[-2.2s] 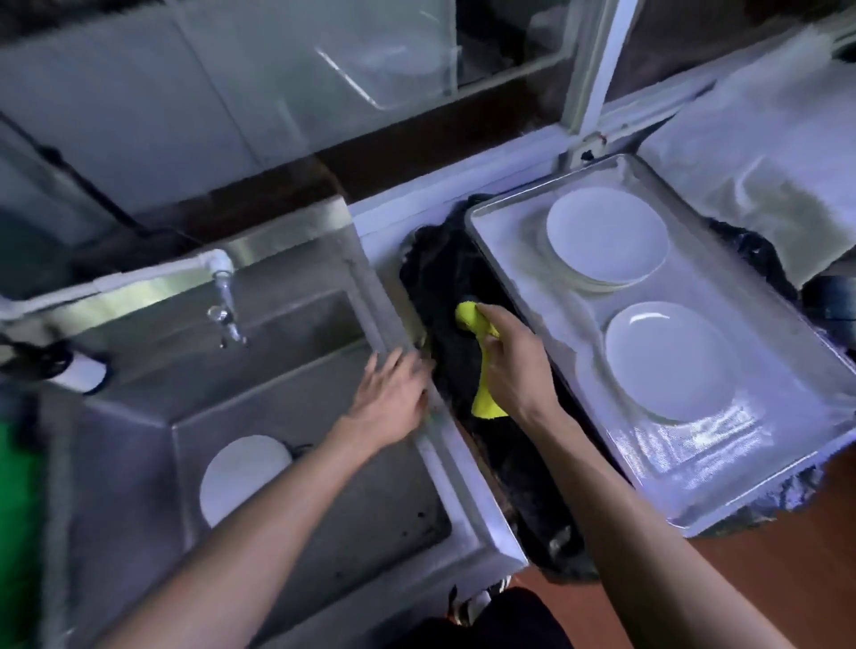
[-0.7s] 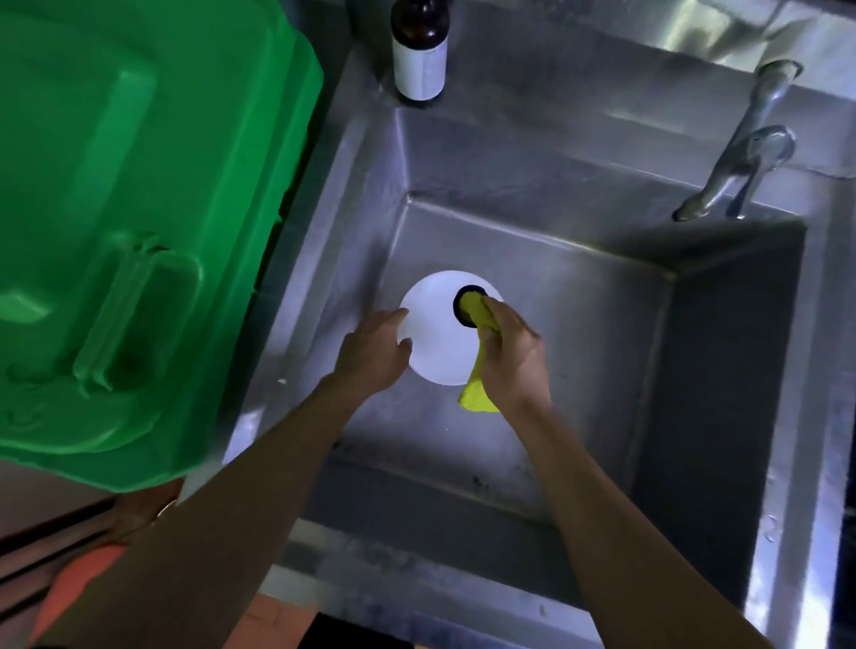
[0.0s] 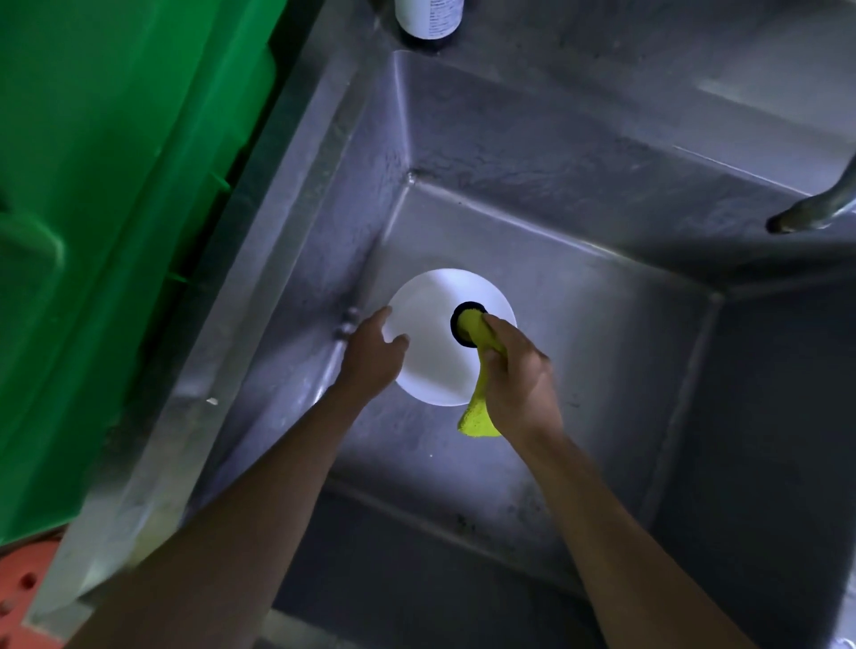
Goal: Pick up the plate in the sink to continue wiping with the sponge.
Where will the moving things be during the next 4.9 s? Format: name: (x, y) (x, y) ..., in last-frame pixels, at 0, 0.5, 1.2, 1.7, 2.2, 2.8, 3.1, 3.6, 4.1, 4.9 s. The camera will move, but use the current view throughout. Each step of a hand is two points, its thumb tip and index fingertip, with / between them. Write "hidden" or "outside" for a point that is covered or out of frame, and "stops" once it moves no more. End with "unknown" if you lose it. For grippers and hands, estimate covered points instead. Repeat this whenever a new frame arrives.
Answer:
yellow and black sponge cloth: (477, 365) (492, 391) (525, 433) (589, 442) (597, 390) (455, 451) (427, 310) (728, 334) (550, 499) (234, 355)
white plate: (445, 336) (448, 348) (454, 371) (497, 399) (638, 440) (615, 452) (576, 509) (548, 503) (565, 454) (596, 596)
left hand: (404, 339)/(388, 311) (399, 349)/(402, 336) (423, 398)/(416, 371) (454, 441)/(458, 388) (558, 528)/(557, 429) (420, 548)/(471, 486) (378, 573)/(439, 505) outside/(405, 542) (364, 627)/(429, 485) outside
right hand: (497, 348)/(481, 322) (508, 371)/(492, 350) (544, 418)/(522, 390) (609, 433)/(579, 377) (633, 457)/(608, 355) (518, 575)/(470, 426) (520, 473)/(489, 247) (759, 468)/outside (556, 628)/(618, 500) unknown

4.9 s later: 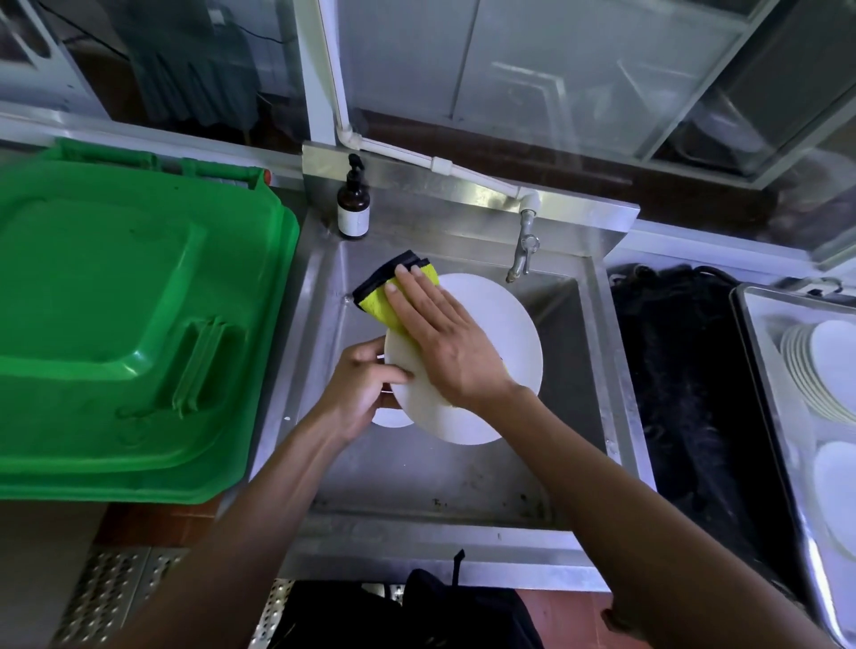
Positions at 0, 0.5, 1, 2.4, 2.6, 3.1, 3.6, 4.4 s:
yellow and black sponge cloth: (391, 297) (473, 290) (443, 340) (498, 333) (496, 329) (467, 319) (455, 332) (497, 316)
white plate: (464, 359) (445, 338) (454, 315) (437, 322) (435, 340) (426, 357) (413, 364) (447, 337)
left hand: (408, 380)/(423, 360) (411, 366)/(416, 341) (423, 352)/(429, 324) (399, 360)/(403, 336) (395, 371)/(400, 350) (388, 366)/(405, 341) (375, 361)/(395, 350) (382, 342)/(405, 367)
right hand: (419, 331)/(399, 282) (485, 314)/(488, 266) (454, 367)/(457, 316) (519, 331)/(527, 297) (518, 319)/(512, 293) (479, 319)/(473, 275) (458, 327)/(451, 295) (513, 325)/(509, 289)

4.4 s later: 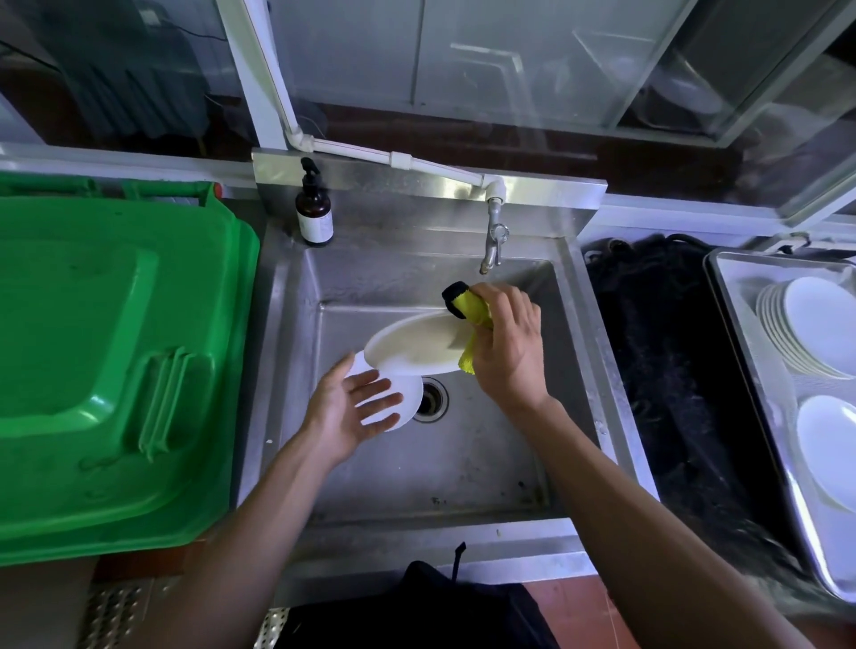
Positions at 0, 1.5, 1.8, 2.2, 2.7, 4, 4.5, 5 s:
yellow and black sponge cloth: (469, 317) (435, 341) (434, 344) (425, 354) (450, 346) (384, 339) (409, 316) (434, 355)
white plate: (421, 344) (420, 339) (419, 336) (409, 330) (407, 338) (429, 386) (417, 391) (399, 357)
left hand: (356, 355)/(383, 377) (412, 362)/(417, 342) (413, 360)/(417, 342) (407, 362)/(412, 343) (398, 376)/(402, 353) (405, 403)/(420, 393) (404, 408)/(411, 390) (396, 391)/(397, 374)
right hand: (488, 323)/(479, 288) (448, 355)/(445, 326) (450, 367)/(449, 327) (438, 381)/(445, 344) (464, 359)/(472, 321) (406, 361)/(388, 327) (425, 329)/(419, 299) (442, 347)/(449, 314)

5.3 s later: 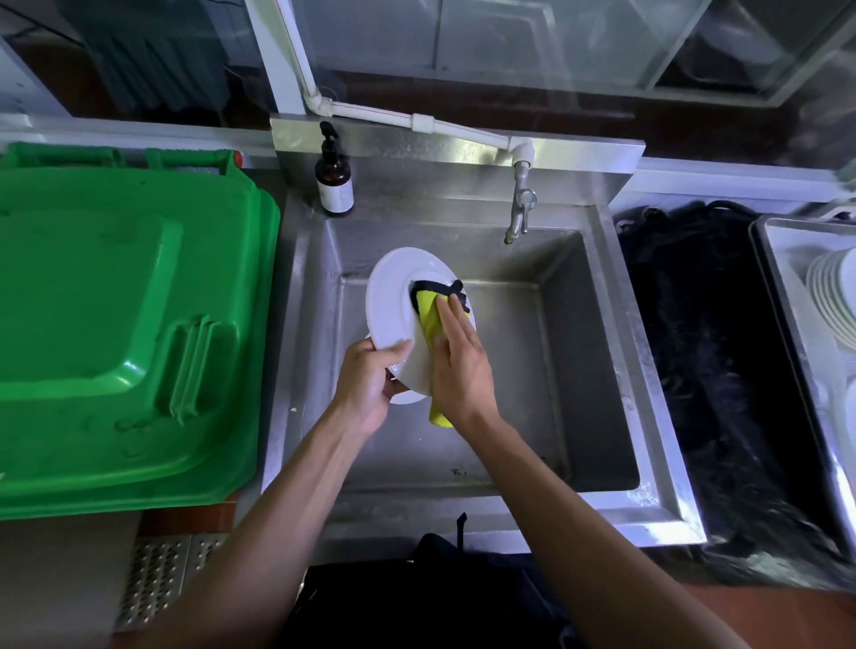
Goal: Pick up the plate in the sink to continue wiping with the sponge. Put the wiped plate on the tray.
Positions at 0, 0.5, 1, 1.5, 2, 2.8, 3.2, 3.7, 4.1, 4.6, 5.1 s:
yellow and black sponge cloth: (431, 321) (417, 323) (452, 318) (506, 333) (550, 321) (762, 344) outside outside outside outside outside
white plate: (417, 321) (407, 311) (411, 306) (447, 321) (522, 364) (708, 322) (805, 327) outside outside outside outside
left hand: (413, 348)/(419, 334) (402, 333)/(410, 319) (400, 334)/(411, 323) (425, 354)/(431, 332) (503, 384)/(511, 373) (675, 335)/(678, 344) (778, 345)/(811, 344) outside outside outside (848, 453)/outside
right hand: (447, 336)/(440, 299) (434, 342)/(424, 309) (461, 335)/(465, 306) (515, 320)/(514, 287) (558, 305)/(546, 276) (783, 338)/(783, 296) outside outside outside outside outside

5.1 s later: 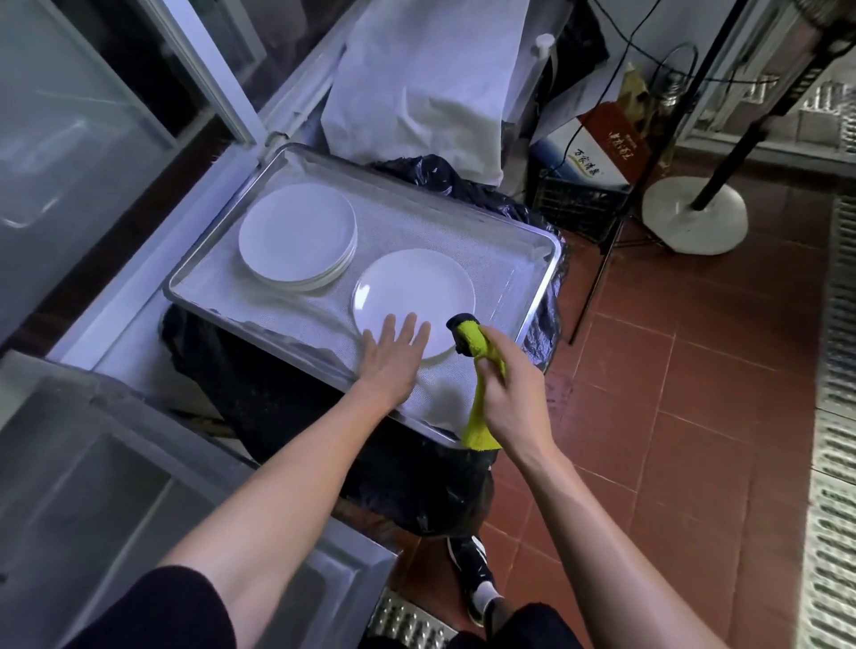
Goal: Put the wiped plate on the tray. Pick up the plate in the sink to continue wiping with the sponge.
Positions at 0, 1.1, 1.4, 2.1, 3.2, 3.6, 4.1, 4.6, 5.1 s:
yellow and black sponge cloth: (477, 376) (261, 426) (127, 565) outside outside outside outside outside outside
left hand: (392, 364)/(422, 317) (242, 474)/(245, 451) (110, 648)/(116, 622) outside outside outside outside outside outside
right hand: (483, 363)/(469, 330) (257, 402)/(225, 379) (113, 549)/(76, 542) outside outside outside outside outside outside

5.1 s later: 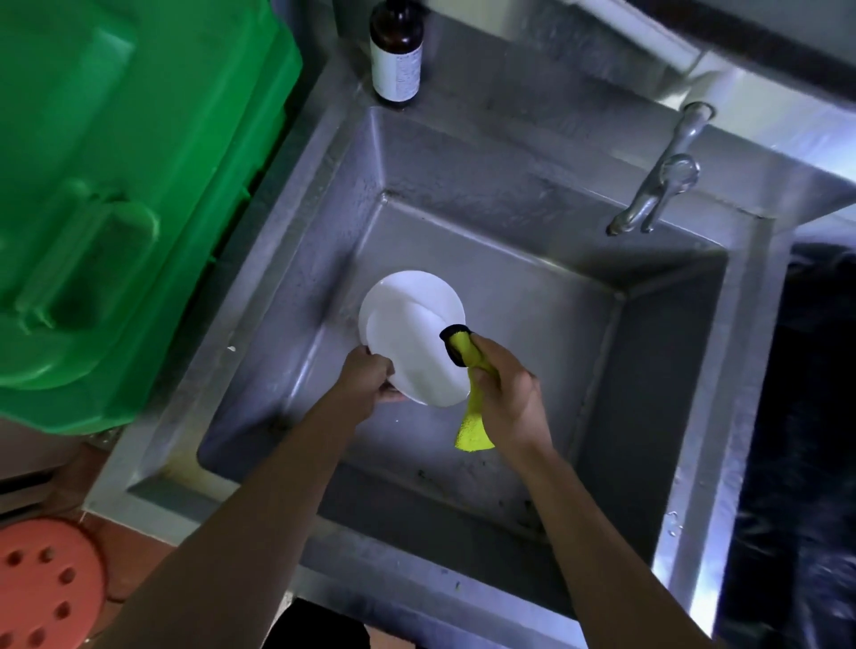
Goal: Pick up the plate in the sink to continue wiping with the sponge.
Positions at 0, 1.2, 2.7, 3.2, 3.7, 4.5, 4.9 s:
yellow and black sponge cloth: (471, 381) (327, 336) (448, 393) (390, 384) (496, 290) (432, 389) (478, 412)
white plate: (419, 352) (429, 377) (491, 368) (486, 435) (460, 453) (467, 346) (449, 368)
left hand: (391, 374)/(392, 345) (307, 430)/(354, 371) (395, 454)/(433, 386) (373, 518)/(416, 450) (355, 563)/(381, 479) (397, 471)/(411, 375) (386, 496)/(381, 415)
right hand: (487, 371)/(464, 347) (361, 428)/(338, 352) (459, 479)/(464, 404) (437, 480)/(409, 399) (494, 372)/(521, 275) (435, 476)/(454, 376) (462, 477)/(492, 388)

